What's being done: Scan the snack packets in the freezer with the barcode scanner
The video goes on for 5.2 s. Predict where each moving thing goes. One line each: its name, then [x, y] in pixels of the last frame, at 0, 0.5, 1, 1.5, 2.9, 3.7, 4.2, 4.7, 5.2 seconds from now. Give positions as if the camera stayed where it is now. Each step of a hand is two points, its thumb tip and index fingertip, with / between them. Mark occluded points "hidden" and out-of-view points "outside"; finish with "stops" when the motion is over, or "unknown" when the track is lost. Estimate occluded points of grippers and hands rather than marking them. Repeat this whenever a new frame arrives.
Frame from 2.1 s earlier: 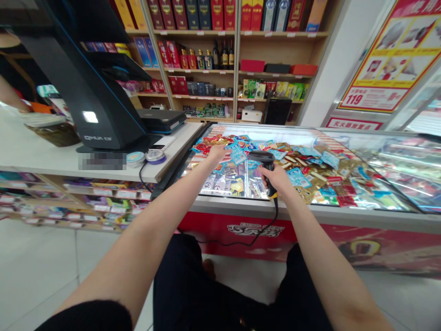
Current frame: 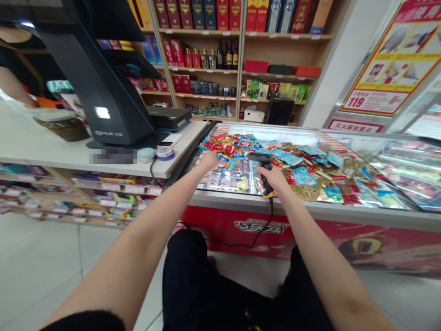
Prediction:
black barcode scanner: [263, 165] [266, 165] [266, 165] [268, 166] [282, 161] [326, 160] [283, 159] [255, 163] [258, 163]
light blue snack packet: [223, 160] [231, 157] [228, 164] [237, 160] [255, 151] [295, 155] stops
gold snack packet: hidden hidden [202, 163] [202, 163] [202, 163] [202, 163] [202, 163] [217, 163] [232, 157]
left hand: [224, 166]/[219, 162] [225, 157]/[225, 155] [232, 167]/[225, 164] [234, 162]/[228, 160] [249, 150]/[243, 147] [285, 155]/[286, 151] [232, 153]/[233, 151] [209, 172]/[203, 164] [228, 163]/[226, 159]
right hand: [254, 168]/[262, 168] [256, 167]/[265, 169] [256, 169]/[265, 170] [258, 169]/[267, 170] [273, 167]/[279, 168] [314, 160]/[322, 164] [274, 162]/[280, 164] [247, 168]/[254, 168] [250, 168]/[257, 168]

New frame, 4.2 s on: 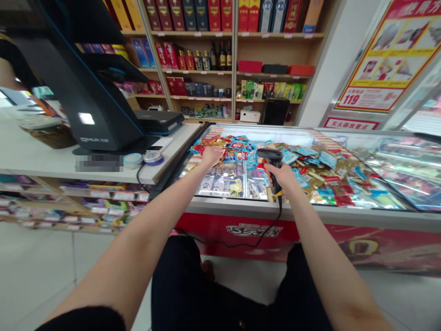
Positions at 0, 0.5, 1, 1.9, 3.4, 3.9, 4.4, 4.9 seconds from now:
black barcode scanner: [273, 162] [245, 167] [247, 166] [253, 166] [336, 159] [309, 158] [269, 162] [273, 159]
gold snack packet: [194, 163] [211, 166] [225, 160] [229, 159] [301, 150] hidden hidden hidden
left hand: [223, 156]/[224, 154] [200, 176]/[193, 169] [219, 167]/[217, 162] [224, 165]/[222, 161] [296, 144]/[291, 145] [263, 153]/[265, 150] unknown
right hand: [264, 166]/[270, 167] [236, 173]/[243, 172] [240, 172]/[246, 172] [247, 173]/[252, 176] [323, 158]/[330, 164] [296, 160]/[304, 164] [258, 164]/[266, 167] [264, 159]/[269, 165]

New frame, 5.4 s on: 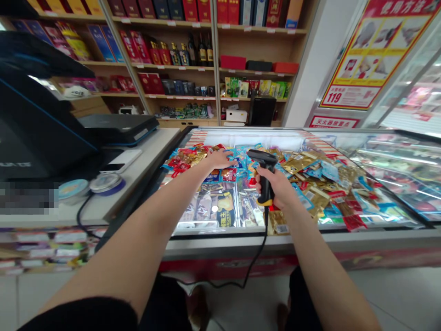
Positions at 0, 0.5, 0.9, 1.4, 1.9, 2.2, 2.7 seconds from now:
black barcode scanner: [265, 166] [258, 173] [256, 176] [256, 176] [259, 171] [256, 171] [250, 171]
red and gold snack packet: hidden hidden hidden [185, 160] [222, 155] stops
red snack packet with blue edges: [228, 174] [192, 224] [175, 266] [175, 266] [175, 266] [175, 266] hidden
left hand: [237, 164]/[233, 154] [216, 189]/[222, 177] [187, 175]/[186, 166] [186, 166]/[189, 164] [221, 166]/[221, 160] stops
right hand: [255, 168]/[262, 171] [246, 176]/[254, 180] [245, 179]/[254, 183] [246, 180]/[254, 182] [245, 175]/[256, 180] [242, 178]/[254, 181] [237, 178]/[248, 181]

